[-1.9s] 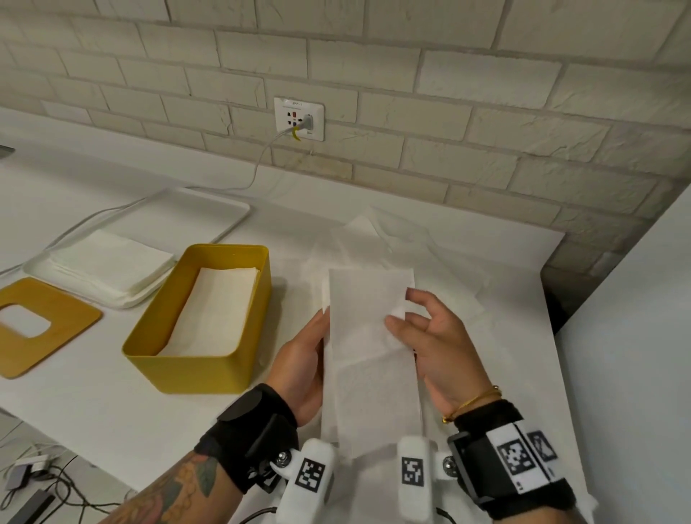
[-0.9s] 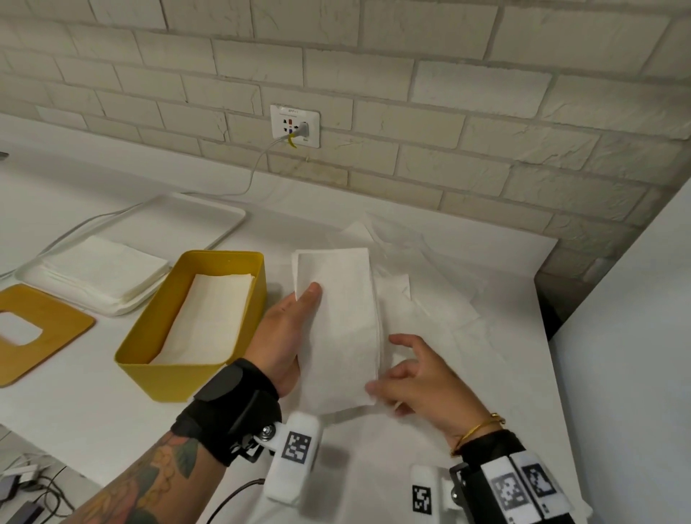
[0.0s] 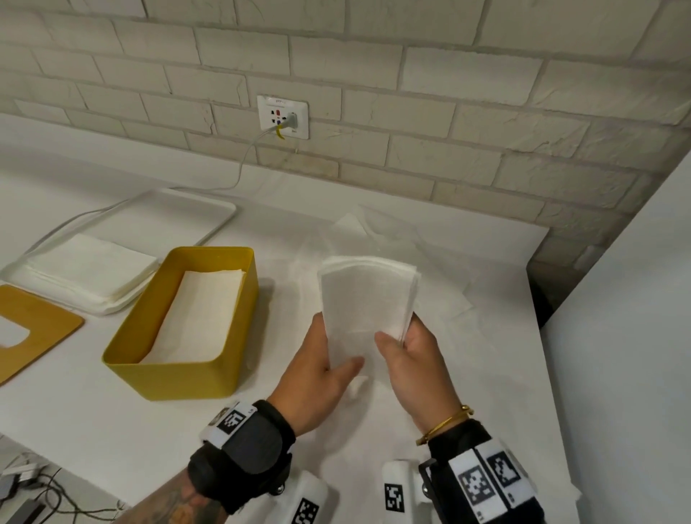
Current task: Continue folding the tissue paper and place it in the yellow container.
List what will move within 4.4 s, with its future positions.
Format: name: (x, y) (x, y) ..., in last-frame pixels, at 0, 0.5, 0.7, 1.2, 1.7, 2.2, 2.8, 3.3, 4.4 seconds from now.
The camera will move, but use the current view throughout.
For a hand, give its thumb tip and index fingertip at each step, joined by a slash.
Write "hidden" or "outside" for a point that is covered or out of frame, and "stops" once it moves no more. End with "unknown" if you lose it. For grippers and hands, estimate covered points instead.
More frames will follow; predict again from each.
stack of white folded tissues: (367, 319) (354, 314) (328, 313) (269, 297) (264, 311) (263, 298) (326, 346) (330, 349) (309, 322)
white tissue sheet: hidden hidden hidden (376, 306) (375, 308) (383, 251) (340, 331) (334, 342) hidden
left hand: (363, 353)/(352, 305) (355, 314)/(351, 296) (323, 287)/(334, 291) (263, 267)/(273, 267) (258, 288)/(272, 292) (255, 270)/(265, 270) (294, 295)/(327, 298) (292, 308)/(314, 305) (282, 283)/(303, 278)
right hand: (378, 331)/(369, 310) (363, 336)/(351, 310) (339, 333)/(327, 312) (398, 299)/(402, 295) (388, 274)/(394, 272) (395, 244)/(394, 207) (333, 280)/(362, 213) (346, 306)/(369, 257) (330, 359)/(355, 293)

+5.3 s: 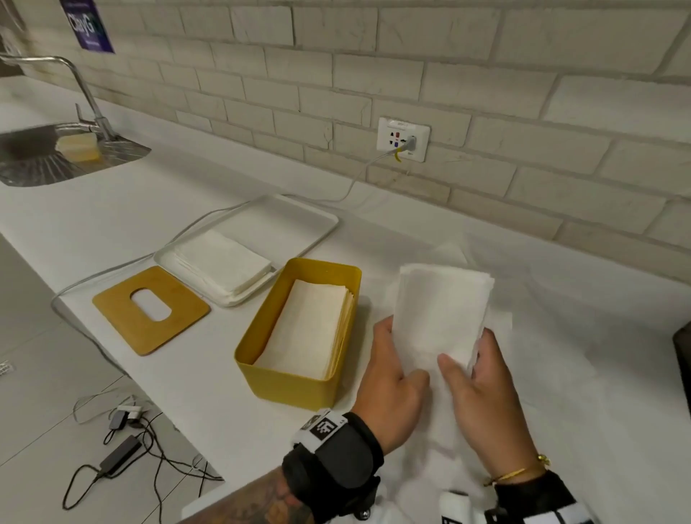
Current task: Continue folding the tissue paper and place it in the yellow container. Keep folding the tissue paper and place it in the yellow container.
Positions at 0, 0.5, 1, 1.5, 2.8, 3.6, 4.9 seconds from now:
stack of white folded tissues: (437, 330) (327, 298) (307, 329) stops
stack of white folded tissues: hidden hidden hidden hidden (463, 349) (430, 407) (403, 415)
left hand: (420, 373)/(412, 318) (262, 265)/(273, 255) (260, 308)/(268, 304) (260, 308)/(266, 304) (419, 407)/(431, 401) (423, 367)/(459, 385) (393, 376)/(406, 374)
right hand: (441, 356)/(447, 334) (343, 292)/(342, 269) (322, 313)/(328, 295) (257, 306)/(263, 304) (511, 357)/(489, 347) (441, 381)/(440, 344) (470, 375)/(489, 386)

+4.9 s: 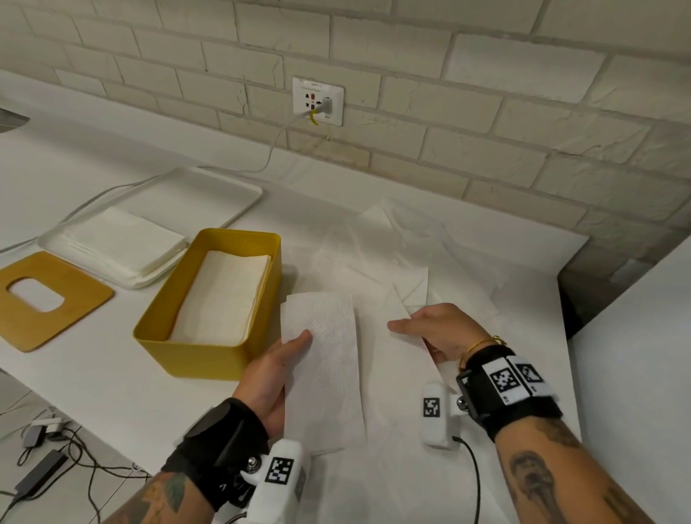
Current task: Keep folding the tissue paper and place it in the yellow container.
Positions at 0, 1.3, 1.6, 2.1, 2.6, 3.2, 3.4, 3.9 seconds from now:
stack of white folded tissues: (323, 371) (330, 358) (326, 360) (325, 366) (323, 361) (323, 366) (312, 392) (331, 349)
white tissue sheet: (394, 346) (330, 358) hidden hidden hidden hidden hidden hidden
white tissue sheet: hidden hidden (365, 305) (361, 305) (391, 269) (346, 268) (334, 331) (334, 349)
left hand: (311, 334)/(326, 332) (310, 317)/(339, 327) (303, 319)/(321, 324) (302, 325)/(320, 329) (300, 320)/(318, 324) (307, 315)/(327, 311) (310, 313)/(339, 312) (278, 296)/(333, 303)
right hand: (386, 326)/(405, 334) (329, 348)/(351, 319) (376, 327)/(386, 316) (365, 296)/(377, 308) (415, 257)/(419, 254) (366, 261)/(378, 210) (350, 306)/(362, 274) (350, 324)/(367, 296)

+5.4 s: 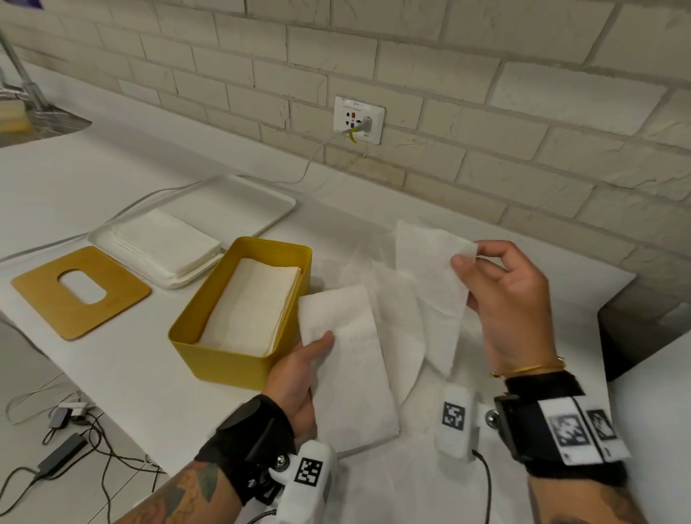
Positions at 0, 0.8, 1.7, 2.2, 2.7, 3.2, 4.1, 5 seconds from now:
stack of white folded tissues: (350, 367) (366, 370) (342, 342) (347, 369) (353, 379) (361, 370) (360, 355) (348, 367)
white tissue sheet: (434, 286) (368, 366) hidden hidden hidden hidden hidden hidden
white tissue sheet: hidden hidden (408, 355) (409, 341) (373, 339) (375, 351) (363, 353) hidden
left hand: (335, 336)/(343, 331) (334, 320)/(365, 319) (316, 291)/(336, 290) (321, 315)/(341, 315) (326, 313)/(358, 321) (339, 323)/(363, 329) (345, 310)/(362, 316) (330, 321)/(343, 318)
right hand: (455, 259)/(465, 254) (385, 296)/(387, 294) (418, 337)/(431, 344) (419, 317)/(427, 333) (393, 334)/(401, 313) (399, 336)/(403, 323) (361, 379)/(374, 353) (404, 332)/(415, 343)

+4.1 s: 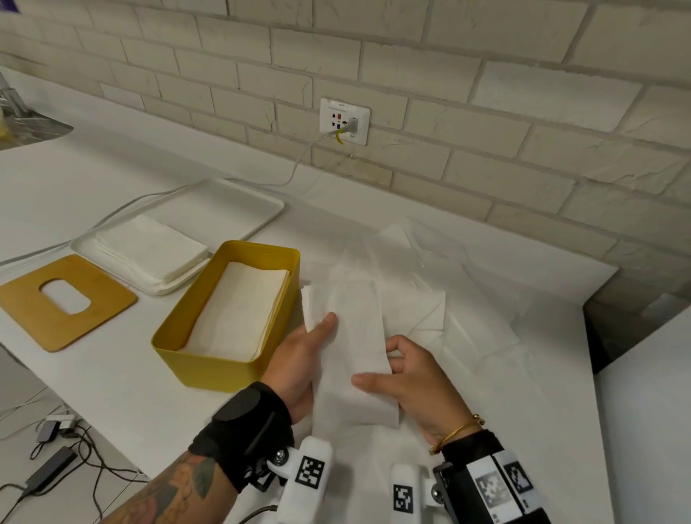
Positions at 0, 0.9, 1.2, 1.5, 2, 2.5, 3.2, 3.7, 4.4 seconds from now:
stack of white folded tissues: (351, 357) (344, 370) (344, 368) (344, 369) (344, 362) (346, 361) (360, 340) (372, 321) (342, 323)
white tissue sheet: hidden (407, 319) (420, 337) (396, 283) (348, 360) hidden hidden hidden hidden
left hand: (335, 312)/(353, 317) (321, 323)/(334, 320) (322, 324)/(335, 322) (329, 328)/(343, 324) (314, 313)/(355, 321) (329, 312)/(352, 316) (355, 332)/(360, 311) (353, 374)/(349, 327) (341, 341)/(341, 306)
right hand: (353, 381)/(365, 354) (395, 331)/(406, 342) (435, 317)/(444, 313) (428, 274)/(452, 220) (373, 351)/(359, 327) (365, 357)/(360, 333) (370, 339)/(367, 323) (403, 302)/(402, 278) (353, 339)/(343, 320)

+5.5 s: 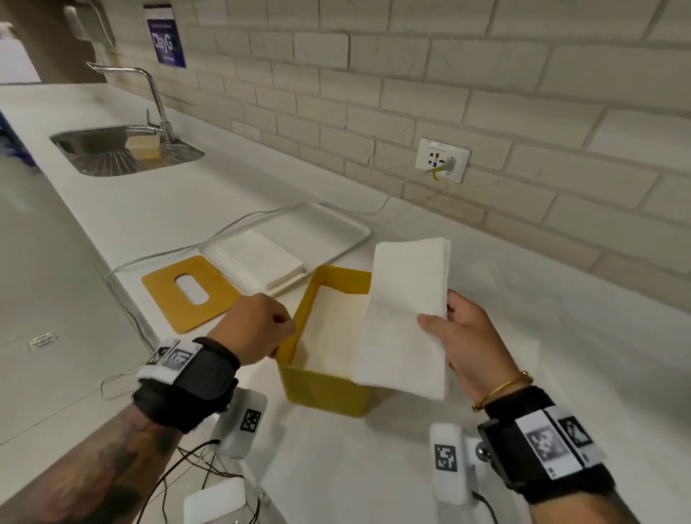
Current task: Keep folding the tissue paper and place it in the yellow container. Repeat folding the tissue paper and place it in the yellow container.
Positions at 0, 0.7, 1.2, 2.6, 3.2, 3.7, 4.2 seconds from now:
stack of white folded tissues: (406, 319) (348, 364) (358, 336) stops
white folded tissue: hidden (500, 358) (500, 358) (492, 326) (437, 398) (414, 414) (417, 387)
white tissue sheet: hidden hidden hidden hidden (553, 424) (553, 424) (550, 377)
left hand: (287, 321)/(283, 340) (316, 369)/(313, 389) (313, 366)/(309, 387) (476, 315)/(469, 313) (461, 338)/(474, 365) (435, 365)/(444, 377) (436, 347)/(443, 356)
right hand: (422, 319)/(412, 303) (368, 358)/(371, 328) (319, 405)/(350, 438) (535, 314)/(540, 310) (454, 463)/(459, 450) (525, 401)/(520, 397) (542, 362)/(544, 353)

